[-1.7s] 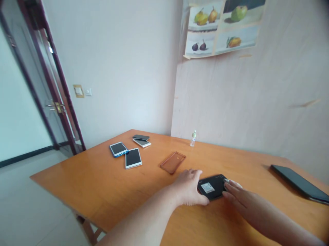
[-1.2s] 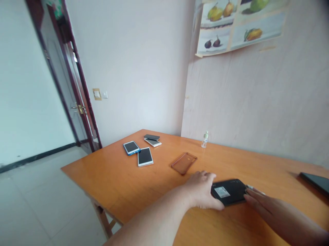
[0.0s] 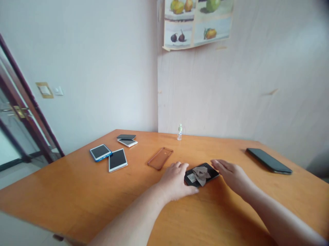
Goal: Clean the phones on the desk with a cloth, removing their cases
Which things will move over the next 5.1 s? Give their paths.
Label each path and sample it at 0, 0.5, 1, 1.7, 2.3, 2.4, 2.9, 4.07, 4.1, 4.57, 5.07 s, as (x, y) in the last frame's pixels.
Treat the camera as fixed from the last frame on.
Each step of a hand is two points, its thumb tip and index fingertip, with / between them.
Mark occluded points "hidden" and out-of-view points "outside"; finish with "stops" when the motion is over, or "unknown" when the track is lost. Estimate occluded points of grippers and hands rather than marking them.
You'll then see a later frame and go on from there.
small grey cloth: (200, 175) (200, 175) (208, 175) (199, 170) (196, 168) (208, 172) (197, 169) (197, 169) (202, 170) (191, 167) (195, 166)
left hand: (199, 193)/(189, 166) (179, 176)/(187, 167) (211, 193)/(207, 173) (208, 188)/(196, 169) (206, 183)/(194, 166) (211, 184)/(203, 171) (207, 182)/(194, 167) (210, 185)/(193, 168) (215, 188)/(198, 170) (204, 179)/(188, 165) (206, 179)/(194, 167)
right hand: (213, 161)/(209, 165) (211, 170)/(210, 167) (208, 190)/(210, 177) (208, 190)/(209, 176) (207, 190)/(208, 176) (207, 188)/(209, 177) (207, 189)/(208, 176) (207, 188)/(209, 177) (207, 187)/(209, 177) (207, 190)/(208, 176) (207, 190)/(204, 166)

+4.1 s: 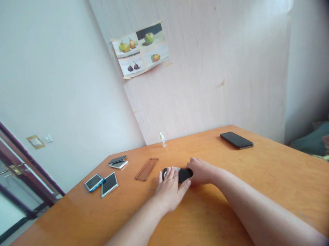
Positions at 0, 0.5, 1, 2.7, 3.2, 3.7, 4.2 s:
small grey cloth: (176, 170) (168, 170) (171, 169) (180, 173) (182, 176) (185, 176) (180, 170)
left hand: (187, 182)/(179, 170) (180, 177)/(171, 168) (181, 177)/(175, 169) (185, 184)/(182, 173) (189, 195)/(185, 177) (196, 197)/(188, 176) (190, 182)/(183, 169)
right hand: (186, 183)/(189, 173) (186, 186)/(189, 173) (186, 186)/(185, 165) unknown

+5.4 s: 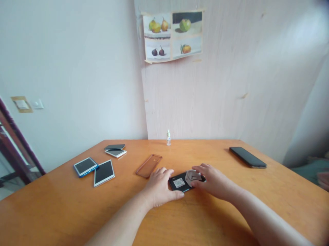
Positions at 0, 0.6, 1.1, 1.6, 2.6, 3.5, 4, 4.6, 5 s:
small grey cloth: (193, 178) (194, 176) (174, 183) (185, 177) (200, 172) (181, 185) (178, 186) (179, 179) (180, 176)
left hand: (182, 196)/(175, 172) (180, 198)/(175, 181) (181, 197)/(173, 183) (181, 198)/(174, 182) (182, 198)/(174, 181) (181, 197)/(174, 183) (182, 196)/(174, 183) (178, 192)/(174, 174) (179, 195)/(172, 168)
right hand: (193, 183)/(191, 173) (194, 174)/(194, 174) (180, 188)/(174, 185) (189, 179)/(187, 180) (202, 172)/(204, 175) (188, 188)/(186, 190) (185, 190)/(180, 192) (177, 189)/(169, 183) (183, 182)/(179, 175)

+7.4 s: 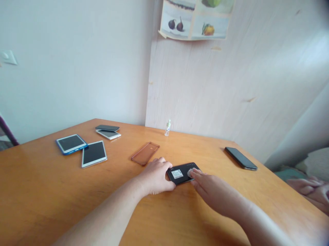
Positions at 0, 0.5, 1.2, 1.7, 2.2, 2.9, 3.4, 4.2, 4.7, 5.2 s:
small grey cloth: (191, 173) (186, 178) (191, 167) (190, 164) (189, 165) (188, 167) (193, 169) (191, 175) (189, 172) hidden
left hand: (174, 187)/(174, 173) (175, 186)/(174, 173) (174, 186)/(174, 171) (173, 187)/(172, 162) (174, 187)/(172, 159) (174, 186)/(173, 166) (176, 190)/(174, 171) stops
right hand: (194, 181)/(188, 174) (193, 188)/(183, 178) (191, 174)/(186, 170) (190, 171)/(187, 165) (189, 170)/(187, 164) (188, 178)/(187, 167) (190, 180)/(188, 170) (191, 185)/(187, 182) (189, 181)/(187, 179) unknown

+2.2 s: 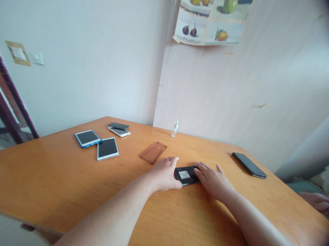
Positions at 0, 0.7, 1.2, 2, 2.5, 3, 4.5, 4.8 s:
black phone with white sticker: (189, 175) (188, 174) (190, 174) (192, 174) (190, 173) (192, 173) (195, 168) (192, 168)
small grey cloth: (196, 167) (196, 168) (200, 170) (198, 176) (197, 173) hidden (206, 161) (201, 160)
left hand: (181, 186)/(179, 159) (181, 186)/(180, 166) (183, 189)/(181, 171) (181, 186)/(181, 172) (181, 184)/(181, 172) (182, 186)/(181, 174) (188, 169)/(182, 173) (186, 170)/(182, 173)
right hand: (196, 171)/(194, 166) (195, 179)/(193, 169) (197, 181)/(195, 171) (199, 185)/(194, 183) (197, 182)/(194, 180) unknown

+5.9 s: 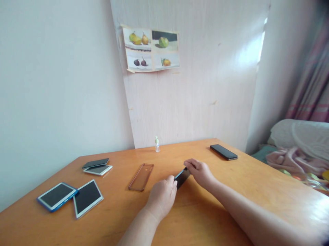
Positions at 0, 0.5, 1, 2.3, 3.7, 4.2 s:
right hand: (186, 164)/(184, 168) (190, 161)/(188, 165) (191, 159)/(190, 164) (182, 171)/(178, 174) (183, 171)/(180, 174) (179, 176)/(174, 176)

